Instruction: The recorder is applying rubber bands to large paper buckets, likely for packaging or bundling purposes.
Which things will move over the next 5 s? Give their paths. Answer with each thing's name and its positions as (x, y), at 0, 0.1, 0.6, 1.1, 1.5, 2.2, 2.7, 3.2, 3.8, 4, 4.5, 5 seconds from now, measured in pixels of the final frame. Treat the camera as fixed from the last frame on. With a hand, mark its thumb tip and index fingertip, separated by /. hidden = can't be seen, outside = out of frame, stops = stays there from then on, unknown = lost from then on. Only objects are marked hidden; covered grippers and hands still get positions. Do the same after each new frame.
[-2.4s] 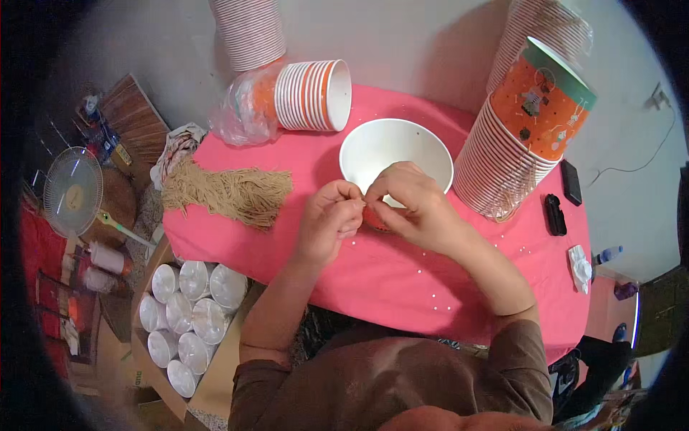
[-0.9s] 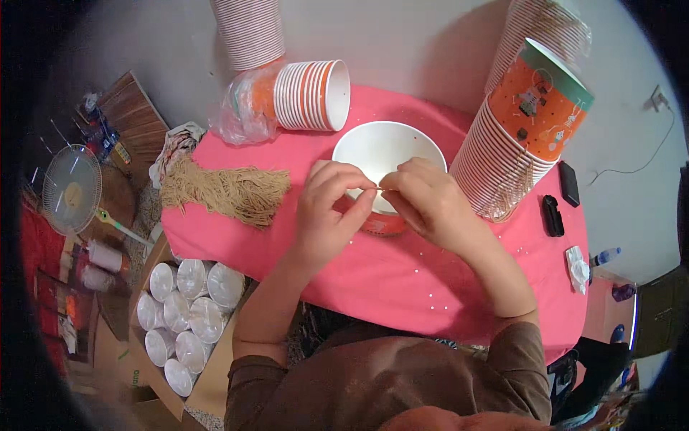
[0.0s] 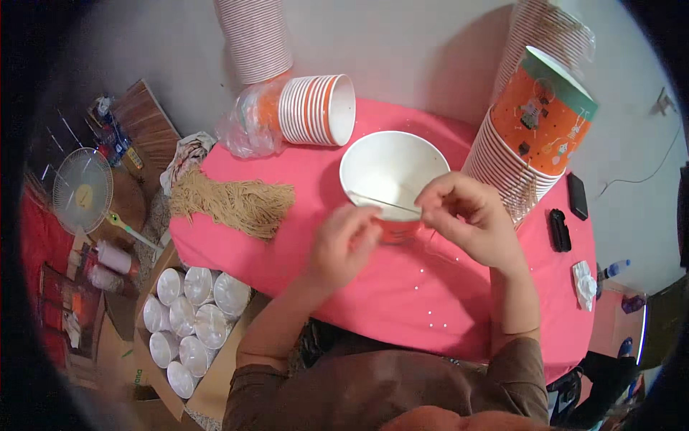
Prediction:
orange printed paper bucket: (394, 183) (397, 173) (416, 170) (414, 166) (404, 164) (413, 161) (413, 160) (423, 161) (423, 160) (423, 160) (420, 165) (429, 175)
tan twine string: (401, 208) (404, 202) (420, 178) (428, 171) (444, 145) (418, 171) (425, 176) (429, 170) (417, 175) (406, 165) (409, 177) (426, 180)
left hand: (371, 224)/(369, 211) (359, 189)/(354, 186) (388, 209)/(388, 193) (374, 195)/(373, 187) (387, 213)/(395, 218) (406, 206)/(407, 217) (412, 213)/(413, 199) (396, 203)/(400, 189) (407, 205)/(404, 200) (416, 204)/(411, 198) (402, 212)/(401, 200) (384, 238)/(395, 225)
right hand: (428, 209)/(428, 202) (431, 225)/(429, 214) (432, 201)/(427, 198) (438, 189)/(431, 186) (458, 153)/(453, 147) (431, 200)/(423, 188) (447, 191)/(446, 187) (440, 196)/(441, 193) (441, 203)/(431, 173) (429, 215)/(420, 194) (439, 204)/(441, 199) (429, 226)/(432, 220)

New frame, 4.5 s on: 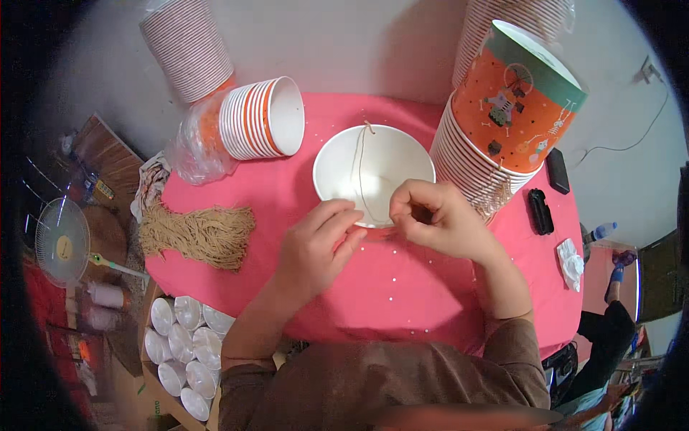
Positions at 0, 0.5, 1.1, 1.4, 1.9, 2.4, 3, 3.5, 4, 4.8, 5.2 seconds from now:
orange printed paper bucket: (374, 179) (386, 189) (392, 192) (393, 193) (379, 190) (372, 184) (355, 186) stops
tan twine string: (363, 196) (384, 193) (384, 196) (385, 195) (375, 186) (374, 178) (346, 212) (329, 189) (326, 195) (326, 196) (328, 191)
left hand: (361, 232)/(358, 220) (348, 259)/(355, 247) (347, 261)/(356, 251) (348, 263)/(356, 251) (344, 245)/(350, 229) (350, 236)/(347, 230) (312, 201)/(314, 195) (322, 207)/(327, 209) (317, 206)/(324, 201) stops
right hand: (400, 222)/(401, 216) (393, 244)/(395, 237) (391, 251)/(396, 245) (386, 253)/(390, 246) (377, 247)/(373, 240) (370, 240)/(364, 231) (373, 211)/(370, 204) (327, 184)/(322, 175) (335, 208)/(320, 193) (332, 193)/(322, 184) (348, 190)/(343, 183)

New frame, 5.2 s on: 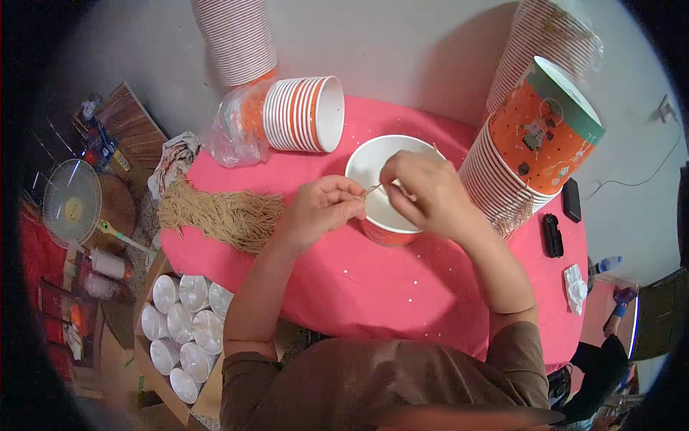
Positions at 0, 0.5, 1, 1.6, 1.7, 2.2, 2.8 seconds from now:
tan twine string: (372, 189) (365, 200) (366, 201) (362, 198) (361, 200) (361, 206) (384, 194)
left hand: (359, 199)/(362, 199) (353, 203)/(360, 202) (362, 210)/(361, 206) (359, 204)/(356, 203) (356, 204)/(354, 201) (353, 206)/(356, 210) (354, 215)/(361, 211)
right hand: (393, 189)/(391, 183) (376, 200)/(381, 195) (373, 203)/(378, 199) (364, 194)/(376, 203) (364, 197)/(377, 204) (373, 209)/(370, 205) (397, 198)/(397, 186)

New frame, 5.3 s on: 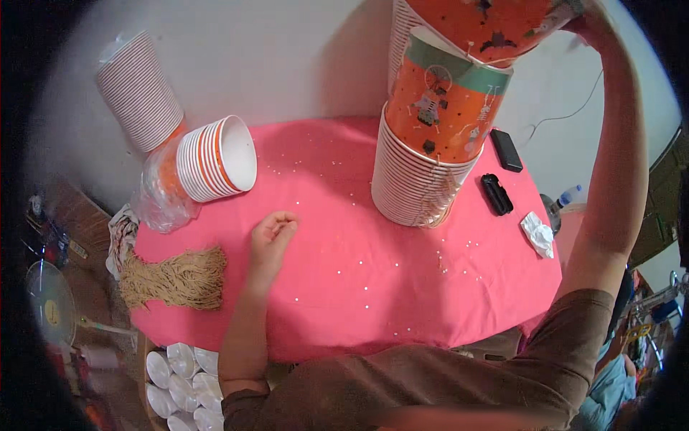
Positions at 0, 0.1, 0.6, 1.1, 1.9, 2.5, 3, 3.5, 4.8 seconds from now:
orange printed paper bucket: (490, 24) (488, 26) (470, 51) (452, 87) (446, 92) stops
tan twine string: (474, 56) (467, 53) (480, 100) (481, 138) hidden hidden hidden hidden hidden
orange printed paper bucket: (237, 154) (237, 154) (237, 154) (237, 154) (234, 155) (271, 163) (320, 208) (317, 207) (314, 208)
left hand: (296, 223)/(297, 216) (295, 223)/(297, 216) (296, 224)/(298, 218) (295, 224)/(297, 218) (223, 206)/(212, 194) (231, 204)/(202, 196) (246, 262)/(243, 259) (204, 268)/(201, 260) (293, 252)/(286, 250)
right hand: outside outside outside/(518, 10) (490, 48)/(494, 61) (247, 200)/(242, 178) (288, 209)/(284, 196) (332, 257)/(327, 248) (329, 258)/(325, 249) (303, 241)/(298, 239)

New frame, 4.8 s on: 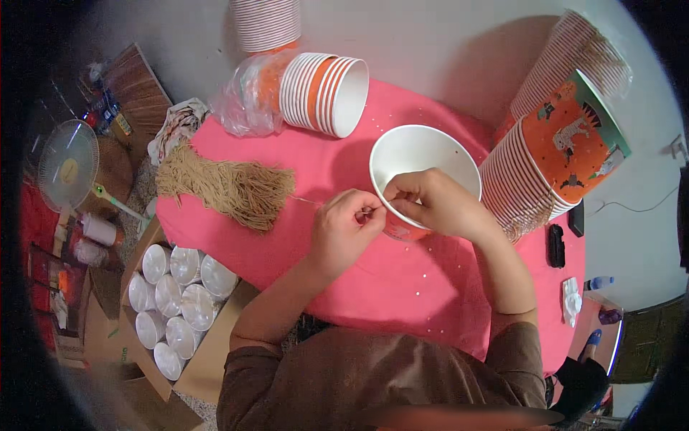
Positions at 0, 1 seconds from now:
tan twine string: (318, 204) (400, 201)
left hand: (379, 211)/(374, 206) (342, 231)/(357, 225)
right hand: (398, 205)/(392, 200) (534, 223)/(538, 211)

